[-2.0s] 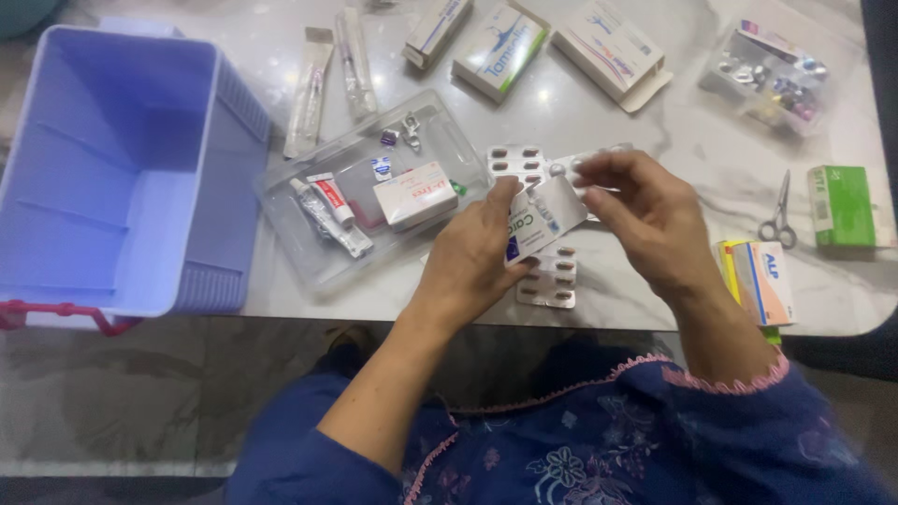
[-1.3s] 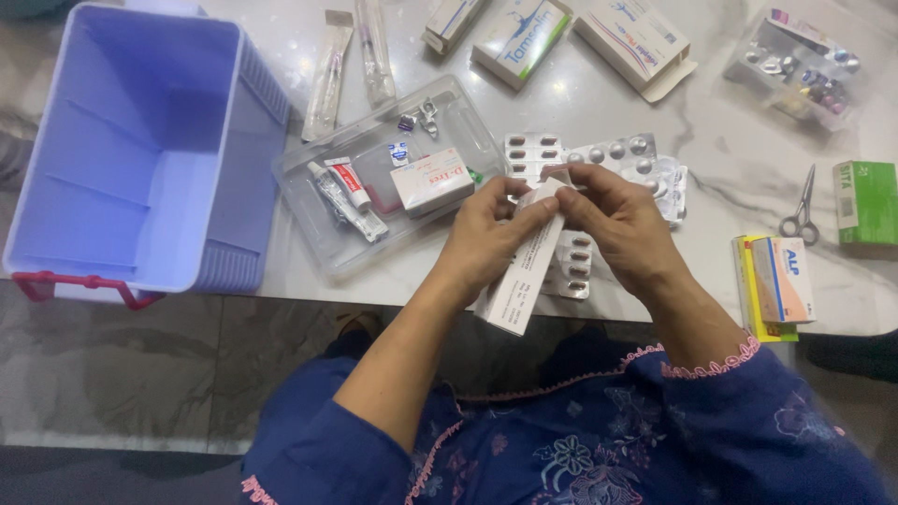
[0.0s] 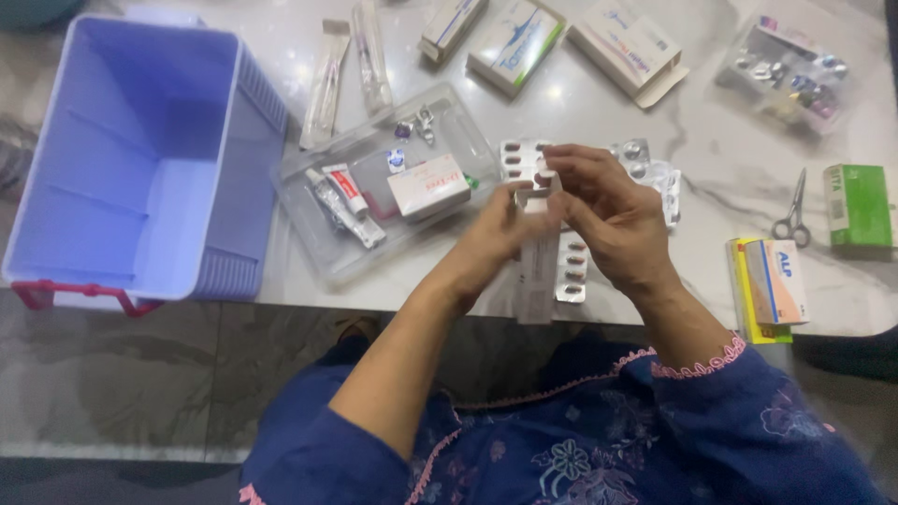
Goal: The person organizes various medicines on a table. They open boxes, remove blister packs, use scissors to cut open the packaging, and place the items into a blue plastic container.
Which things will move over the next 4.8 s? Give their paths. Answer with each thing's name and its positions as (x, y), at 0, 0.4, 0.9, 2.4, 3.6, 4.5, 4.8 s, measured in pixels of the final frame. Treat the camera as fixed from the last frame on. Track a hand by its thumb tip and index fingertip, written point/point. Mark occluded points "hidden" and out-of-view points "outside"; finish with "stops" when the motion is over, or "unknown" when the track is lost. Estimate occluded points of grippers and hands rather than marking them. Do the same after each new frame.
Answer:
white Cardura medicine box: (536, 260) (526, 223) (494, 230) (593, 243) outside (815, 268) (815, 268)
small metal scissors: (794, 215) (794, 215) (794, 215) (794, 215) (794, 215) (794, 215) (750, 146)
left hand: (546, 218)/(534, 189) (535, 256)/(508, 184) (477, 260)/(475, 197) (560, 311)/(559, 252) (567, 278)/(555, 243) (553, 269)/(541, 246) (544, 253)/(532, 233)
right hand: (556, 200)/(550, 164) (512, 232)/(503, 199) (478, 252)/(484, 197) (586, 166)/(566, 163) (859, 252)/outside (799, 208)/(813, 209) (741, 159)/(740, 161)

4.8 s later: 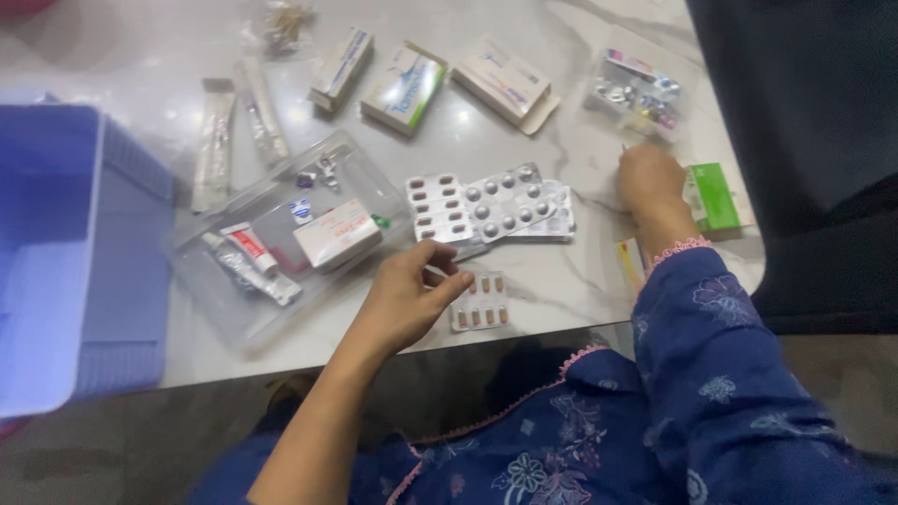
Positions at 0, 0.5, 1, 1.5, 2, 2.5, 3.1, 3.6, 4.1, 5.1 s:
white Lowplat Plus medicine box: (502, 81) (502, 81) (500, 72) (487, 78) (426, 270) (427, 277) (466, 279) (469, 265) (467, 265) (384, 273)
small metal scissors: (626, 154) (604, 164) (599, 161) (594, 157) stops
left hand: (468, 278)/(455, 260) (442, 258)/(426, 250) (439, 247)/(422, 240) (423, 225)/(366, 177) (459, 331)/(456, 261) (433, 304)/(440, 271) (453, 295)/(454, 268) (461, 291)/(465, 278) (436, 264)/(445, 259) (400, 279)/(424, 239)
right hand: (626, 163)/(626, 164) (536, 177)/(543, 158) (544, 109)/(559, 97) (542, 114)/(550, 92) (485, 232)/(484, 231) (487, 243)/(480, 241) (475, 230)/(469, 195) (479, 225)/(471, 204) (483, 226)/(471, 207) (432, 299)/(430, 255)

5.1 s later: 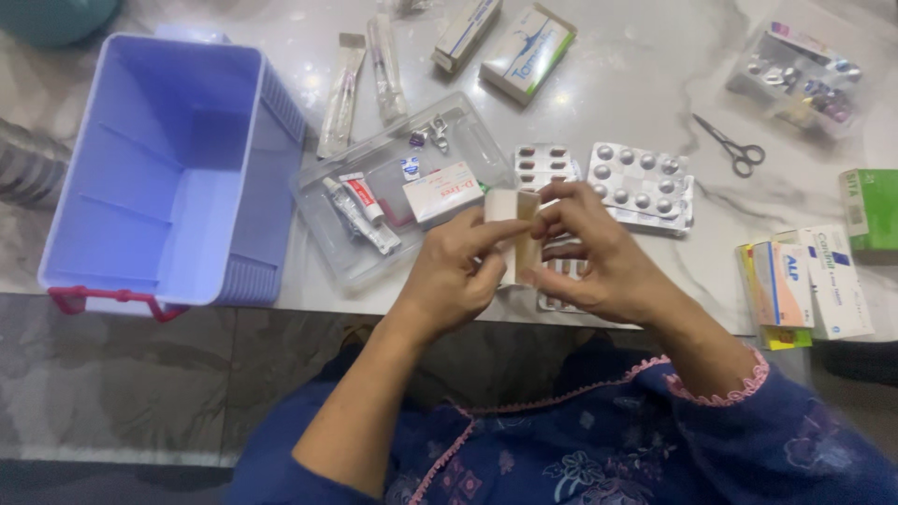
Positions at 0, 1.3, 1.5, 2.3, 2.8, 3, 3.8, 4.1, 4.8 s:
white Lowplat Plus medicine box: (512, 238) (514, 219) (511, 223) (516, 221) (515, 223) (516, 225) (522, 224) (525, 221) (525, 236)
silver blister pack of round tablets: (636, 180) (728, 95) (682, 139) (649, 170) (635, 187) (636, 189) (695, 150) (686, 157) (541, 204)
silver blister pack of round tablets: (659, 217) (659, 217) (659, 217) (659, 217) (651, 222) (641, 221) (691, 177) hidden hidden
left hand: (500, 251)/(531, 216) (548, 289)/(519, 179) (536, 256)/(520, 193) (542, 257)/(521, 190) (543, 257)/(524, 179) (544, 259)/(524, 180) (552, 260)/(520, 171) (555, 260)/(507, 164) (563, 267)/(512, 164)
right hand: (526, 278)/(532, 234) (821, 63)/(846, 53) (771, 105)/(789, 79) (681, 155)/(676, 144) (657, 181)/(657, 177) (656, 187)/(669, 185) (712, 142)/(720, 124) (713, 152)/(763, 110) (570, 215)/(559, 142)

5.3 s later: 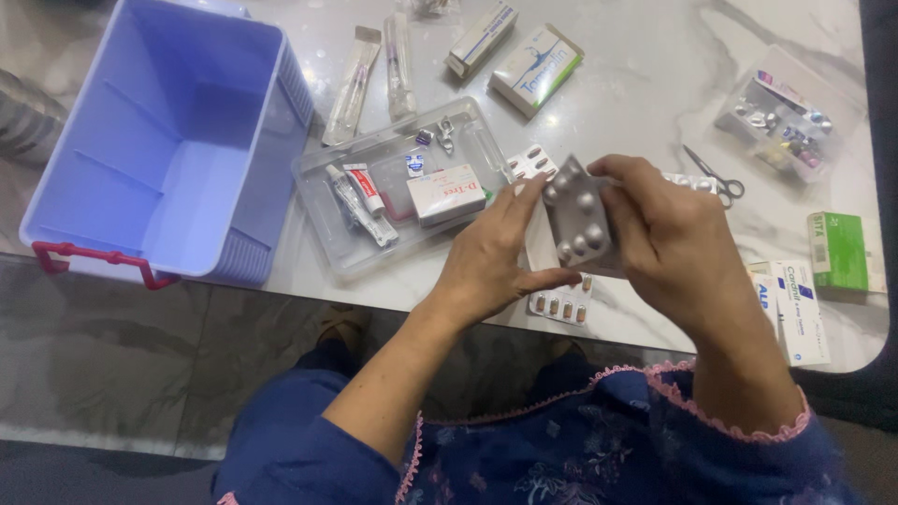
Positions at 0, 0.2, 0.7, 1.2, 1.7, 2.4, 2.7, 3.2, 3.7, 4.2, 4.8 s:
white Lowplat Plus medicine box: (543, 241) (545, 241) (541, 224) (517, 226) (498, 252) (494, 286) stops
small metal scissors: (714, 177) (714, 177) (714, 177) (714, 177) (711, 170) (707, 164) (704, 172) (728, 192) (699, 184) (680, 178) (476, 238)
silver blister pack of round tablets: (577, 213) (571, 224) (550, 214) hidden hidden hidden hidden hidden hidden hidden hidden
silver blister pack of round tablets: (690, 187) (690, 187) (690, 187) (676, 203) (676, 171) (520, 155) (400, 131) (395, 151) (421, 153) (422, 141) (455, 133)
left hand: (576, 283)/(545, 174) (581, 281)/(544, 172) (570, 268)/(522, 167) (548, 220)/(497, 141) (475, 244)/(470, 197) (491, 197)/(492, 191) (410, 163)/(408, 152) (405, 181)/(415, 163) (423, 181)/(426, 171) (414, 166)/(419, 163) (444, 162)/(457, 161)
right hand: (603, 192)/(599, 166) (578, 172)/(573, 161) (587, 199)/(601, 146) (695, 221)/(727, 201) (697, 194)/(697, 192) (715, 187)/(714, 159) (713, 206)/(710, 199) (707, 203)/(713, 205) (692, 200)/(709, 196) (678, 209)/(696, 191) (482, 248)/(473, 213)

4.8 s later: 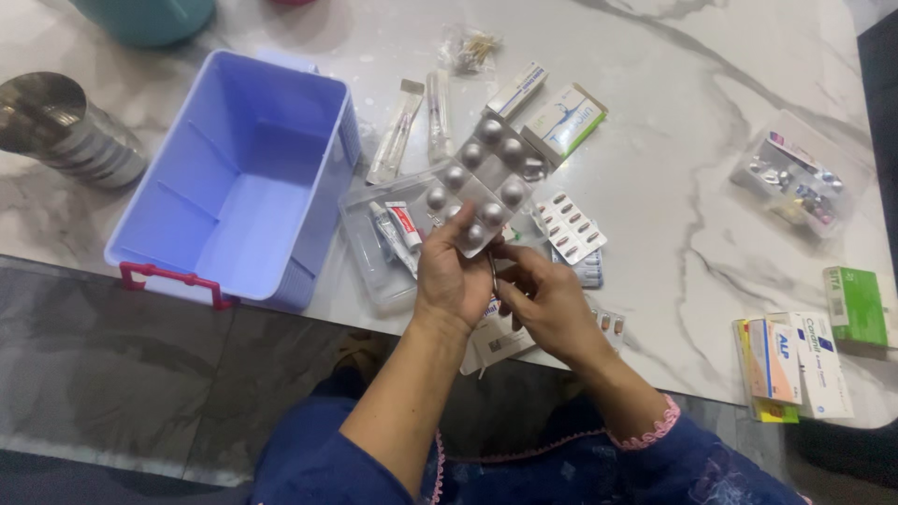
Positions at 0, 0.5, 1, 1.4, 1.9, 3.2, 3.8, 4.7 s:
small metal scissors: (494, 275) (545, 258) (537, 263) stops
silver blister pack of round tablets: (481, 182) (459, 195) (473, 197) stops
left hand: (465, 204)/(476, 204) (454, 207)/(452, 194) (467, 210)/(471, 199) (466, 209)/(472, 201) stops
right hand: (497, 284)/(489, 251) (550, 293)/(537, 278) (541, 290)/(526, 281) stops

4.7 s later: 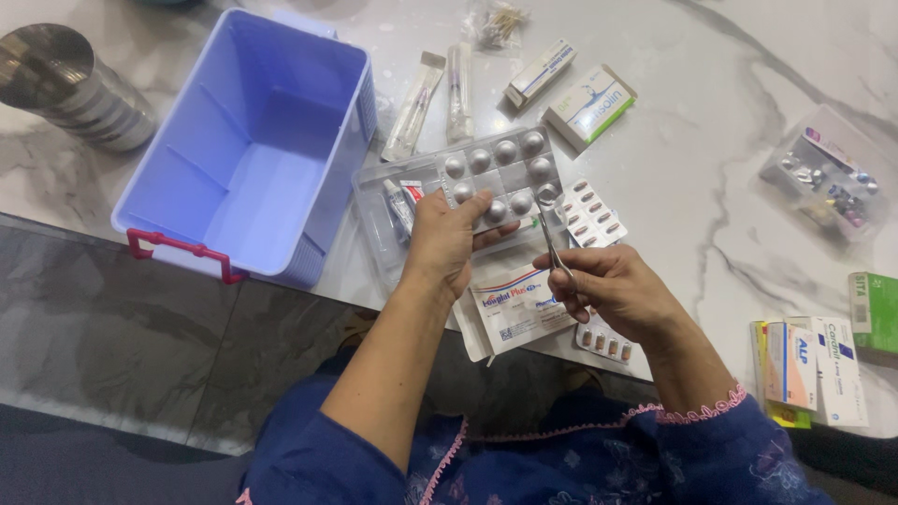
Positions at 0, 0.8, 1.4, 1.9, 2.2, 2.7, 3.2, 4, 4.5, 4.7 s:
small metal scissors: (550, 248) (547, 250) (584, 270) (578, 277) (584, 266) (581, 266) (579, 265) (576, 264) (577, 264) (571, 258)
silver blister pack of round tablets: (498, 178) (499, 185) (489, 187) (523, 213) (522, 199) (520, 193) (524, 196) (526, 193) stops
left hand: (487, 192)/(496, 187) (488, 197)/(496, 188) (475, 194)/(473, 166) (509, 213)/(512, 181) (513, 197)/(517, 162) (508, 191)/(508, 163) (513, 195)/(517, 169) stops
right hand: (556, 274)/(538, 266) (553, 276)/(534, 269) (592, 299)/(572, 275) (601, 307)/(576, 295) (602, 301)/(577, 289) (602, 300)/(579, 287) (600, 300)/(578, 288) (596, 295)/(577, 283) stops

